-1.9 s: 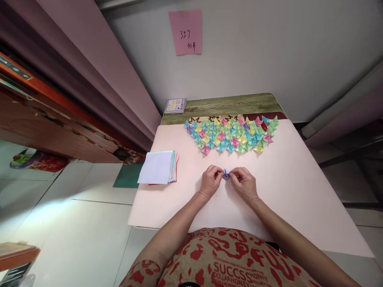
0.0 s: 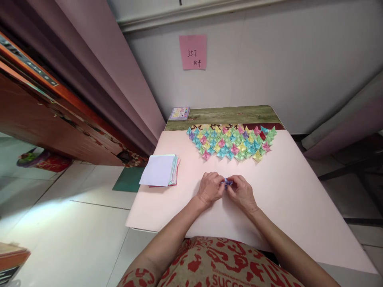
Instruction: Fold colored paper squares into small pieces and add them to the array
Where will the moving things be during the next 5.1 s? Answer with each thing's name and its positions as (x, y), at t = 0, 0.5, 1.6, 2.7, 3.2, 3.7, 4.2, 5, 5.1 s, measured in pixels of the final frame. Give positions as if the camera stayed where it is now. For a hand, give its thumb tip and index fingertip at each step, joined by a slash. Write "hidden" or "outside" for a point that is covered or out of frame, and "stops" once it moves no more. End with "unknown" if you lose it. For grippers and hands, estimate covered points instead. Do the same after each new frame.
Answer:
small folded purple origami piece: (227, 183) (226, 185) (213, 158) stops
lavender paper square: (157, 170) (157, 170) (157, 170) (157, 170) (159, 166) (155, 166) (205, 163) (226, 179) (229, 179)
left hand: (224, 184)/(225, 184) (220, 185)/(225, 185) (204, 179)/(207, 176) (196, 178)/(197, 174) (168, 174)/(161, 170) (160, 171)/(161, 173) (196, 180)/(204, 175) (209, 188)/(203, 178) (215, 190)/(209, 182)
right hand: (230, 186)/(228, 182) (232, 184)/(230, 184) (217, 164)/(217, 165) (223, 185)/(224, 187) (224, 185)/(223, 187) (224, 185)/(223, 187) (227, 183)/(230, 172) (239, 187)/(234, 186) (238, 185)/(235, 182)

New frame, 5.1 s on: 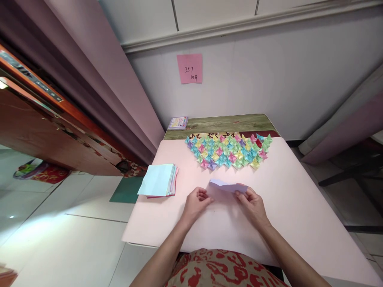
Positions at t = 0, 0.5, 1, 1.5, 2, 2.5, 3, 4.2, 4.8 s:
lavender paper square: (227, 187) (226, 185) (227, 185) (223, 183) (225, 181) (227, 184) (229, 191) (238, 201) (232, 192)
left hand: (214, 199)/(208, 191) (223, 185)/(222, 184) (212, 178)/(216, 184) (222, 186)/(222, 189) (224, 185)/(225, 187) (232, 191)/(227, 188) (220, 181)/(220, 182) (234, 196)/(230, 202) (226, 190)/(226, 193)
right hand: (237, 193)/(233, 191) (234, 190)/(234, 187) (233, 190)/(235, 194) (241, 195)/(244, 177) (240, 196)/(242, 197) (237, 190)/(237, 184) (235, 193)/(235, 198) (232, 183)/(232, 192) (258, 192)/(239, 185)

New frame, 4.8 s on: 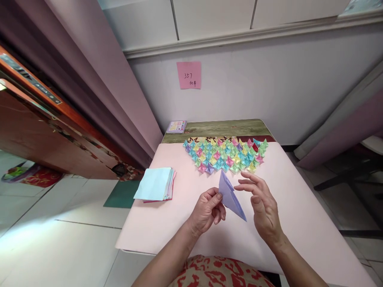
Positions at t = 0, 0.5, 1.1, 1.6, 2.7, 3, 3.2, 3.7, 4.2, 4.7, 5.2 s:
lavender paper square: (230, 196) (233, 199) (229, 194) (233, 195) (227, 191) (225, 188) (225, 191) (226, 191) (228, 196) (223, 194) (223, 194)
left hand: (223, 194)/(224, 197) (225, 196)/(226, 199) (224, 195)/(227, 197) (225, 203)/(227, 209) (231, 197)/(230, 193) (227, 193)/(228, 191) (228, 194)/(227, 191) (222, 190)/(225, 192) (226, 199)/(223, 189) (224, 196)/(224, 195) (230, 200)/(227, 199)
right hand: (254, 195)/(236, 189) (244, 192)/(236, 194) (229, 205)/(228, 205) (230, 198)/(233, 193) (235, 194)/(233, 184) (235, 198)/(232, 193) (233, 201)/(230, 199) (231, 197)/(232, 191) (231, 200)/(229, 191) (231, 197)/(229, 194) (229, 196)/(229, 198)

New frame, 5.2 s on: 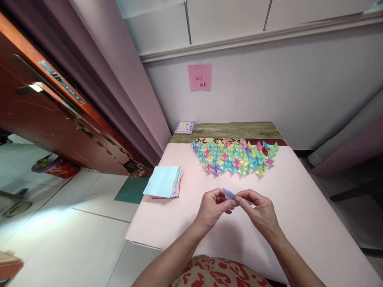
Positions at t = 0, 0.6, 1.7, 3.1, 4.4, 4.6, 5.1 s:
left hand: (237, 201)/(233, 200) (235, 199)/(233, 200) (230, 197)/(231, 196) (226, 206)/(231, 187) (232, 195)/(233, 197) (233, 194)/(234, 196) (235, 194)/(237, 197)
right hand: (236, 198)/(235, 200) (239, 197)/(235, 193) (233, 205)/(232, 198) (229, 201)/(224, 200) (235, 190)/(233, 184) (234, 193)/(233, 184) (237, 201)/(228, 194)

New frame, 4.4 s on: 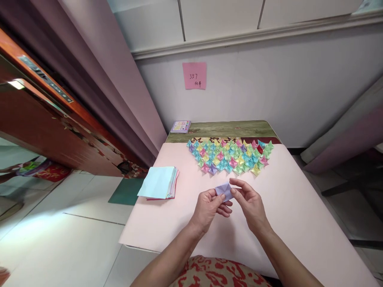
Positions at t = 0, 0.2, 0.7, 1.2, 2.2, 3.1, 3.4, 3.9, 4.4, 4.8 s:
lavender paper square: (224, 192) (224, 191) (227, 191) (230, 193) (226, 190) (230, 203) (231, 189) (228, 189) (225, 191) (222, 191)
left hand: (228, 194)/(229, 196) (229, 194)/(230, 196) (230, 194)/(233, 196) (227, 194)/(233, 200) (228, 193)/(226, 191) (230, 198)/(229, 199) (225, 191)/(221, 192) (227, 192)/(222, 189) (228, 195)/(223, 194) (224, 192)/(226, 197)
right hand: (230, 190)/(229, 183) (229, 193)/(229, 183) (232, 200)/(223, 194) (232, 198)/(229, 186) (233, 192)/(231, 192) (230, 196)/(229, 198) (237, 187)/(236, 189) (234, 190)/(233, 190) (232, 198)/(233, 196) (229, 197)/(230, 195)

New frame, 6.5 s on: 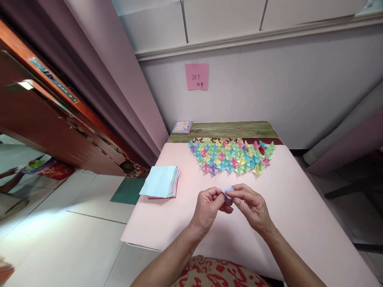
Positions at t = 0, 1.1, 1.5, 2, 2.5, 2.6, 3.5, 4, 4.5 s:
lavender paper square: (228, 194) (229, 193) (228, 192) (228, 195) (228, 202) (228, 203) (219, 200) (219, 199) (224, 200)
left hand: (230, 193)/(230, 199) (232, 195)/(231, 200) (234, 197)/(231, 198) (232, 198)/(229, 197) (228, 200)/(228, 206) (228, 200)/(227, 206) (215, 199)/(217, 198) (210, 198)/(212, 200) (220, 201)/(224, 199)
right hand: (233, 199)/(226, 194) (232, 195)/(232, 197) (233, 197)/(231, 190) (232, 198)/(228, 196) (231, 200)/(228, 202) (230, 200)/(227, 203) (224, 201)/(223, 200) (228, 200)/(227, 200) (231, 202)/(229, 202)

